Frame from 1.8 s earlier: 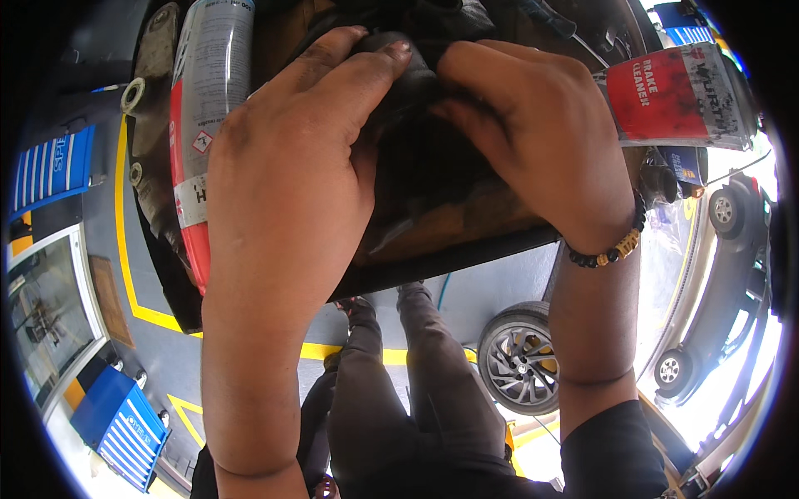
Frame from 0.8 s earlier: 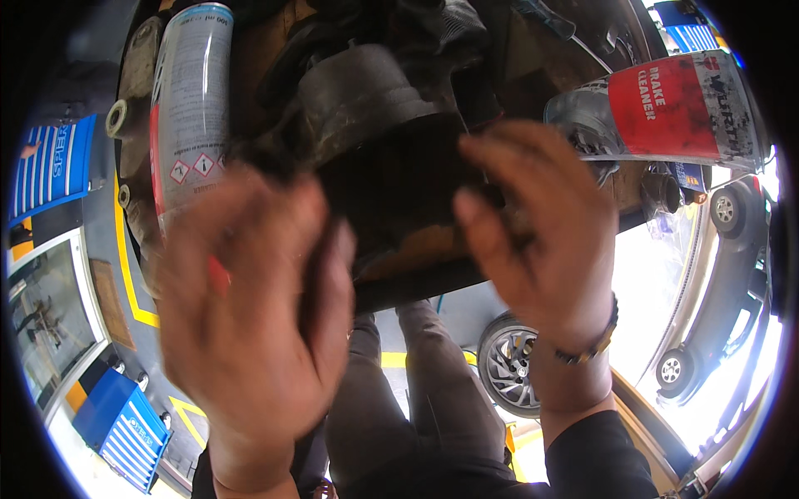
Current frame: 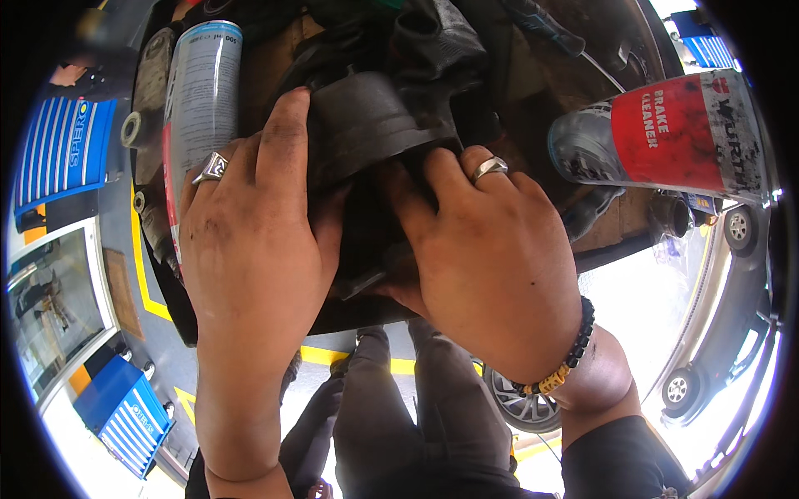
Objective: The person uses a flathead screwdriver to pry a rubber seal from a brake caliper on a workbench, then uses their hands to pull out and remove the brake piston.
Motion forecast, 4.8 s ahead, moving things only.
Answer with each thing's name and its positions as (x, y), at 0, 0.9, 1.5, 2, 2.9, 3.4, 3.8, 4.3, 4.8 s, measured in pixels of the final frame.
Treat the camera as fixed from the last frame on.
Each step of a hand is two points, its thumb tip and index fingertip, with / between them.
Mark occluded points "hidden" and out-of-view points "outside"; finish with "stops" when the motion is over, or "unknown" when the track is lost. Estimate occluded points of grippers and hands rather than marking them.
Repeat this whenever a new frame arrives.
left hand: (307, 195)/(295, 92) (309, 202)/(289, 91) (305, 190)/(310, 82) (312, 188)/(314, 72) (314, 185)/(314, 70) (294, 192)/(303, 70) (303, 196)/(303, 72) (319, 199)/(307, 77) (318, 205)/(309, 76)
right hand: (412, 256)/(416, 194) (429, 277)/(415, 202) (410, 274)/(388, 198) (412, 267)/(385, 187) (419, 264)/(393, 197) (413, 223)/(392, 180) (415, 222)/(394, 182) (426, 250)/(398, 195) (429, 257)/(398, 198)

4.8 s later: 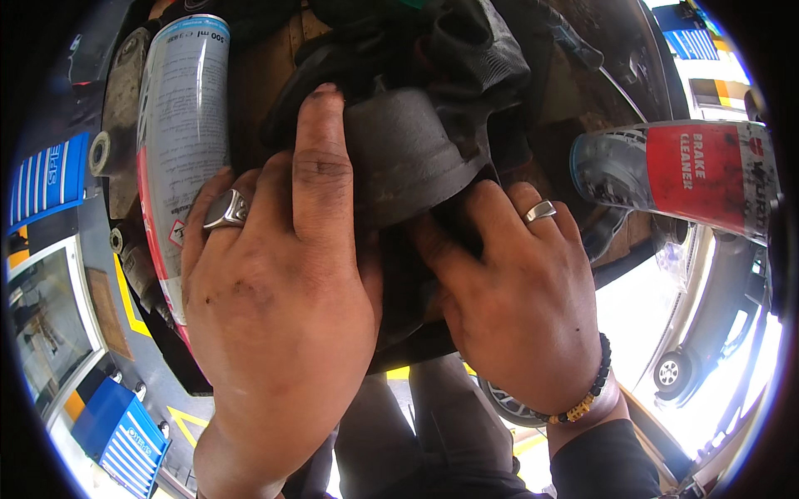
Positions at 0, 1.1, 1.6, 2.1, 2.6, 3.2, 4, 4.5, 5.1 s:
dark metal brake caliper: (399, 182) (386, 187) (377, 195) (386, 190) (393, 195) (394, 202) (390, 201) (396, 199) (387, 196)
round black brake piston with rubber seal: hidden (420, 244) (418, 248) (428, 230) (430, 241) (422, 266) (422, 263) (428, 251) (420, 238)
left hand: (332, 236)/(327, 83) (295, 274)/(280, 120) (320, 302)/(301, 253) (291, 274)/(281, 220) (311, 263)/(296, 234) (322, 280)/(303, 246) (371, 300)/(359, 259) (360, 292)/(369, 259) (358, 260)/(340, 256)
right hand: (455, 287)/(423, 225) (454, 289)/(452, 270) (455, 288)/(425, 241) (452, 276)/(454, 256) (457, 293)/(451, 268) (455, 305)/(465, 300) (449, 299)/(455, 281) (451, 294)/(462, 291) (447, 279)/(450, 272)

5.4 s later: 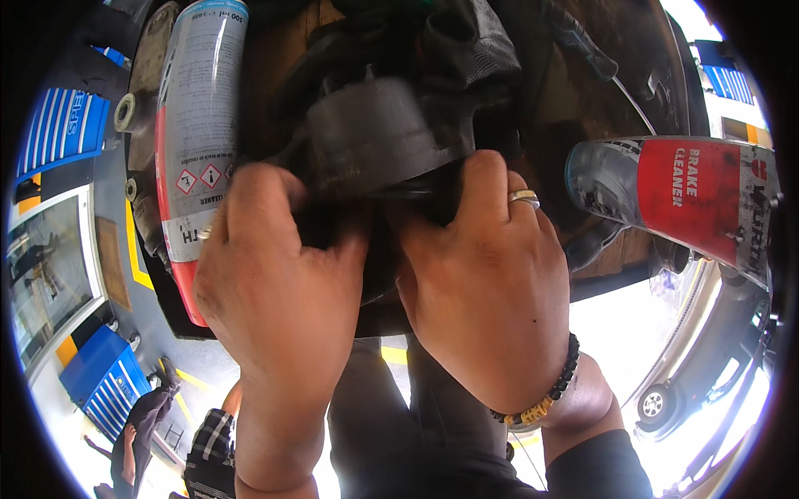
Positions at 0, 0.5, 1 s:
dark metal brake caliper: (377, 165) (383, 169) (401, 181)
round black brake piston with rubber seal: (404, 200) (408, 197) (418, 216)
left hand: (328, 215)/(292, 179) (332, 209)/(306, 102) (361, 212)/(346, 118)
right hand: (432, 255)/(428, 236) (428, 248)/(426, 227) (432, 253)/(440, 225)

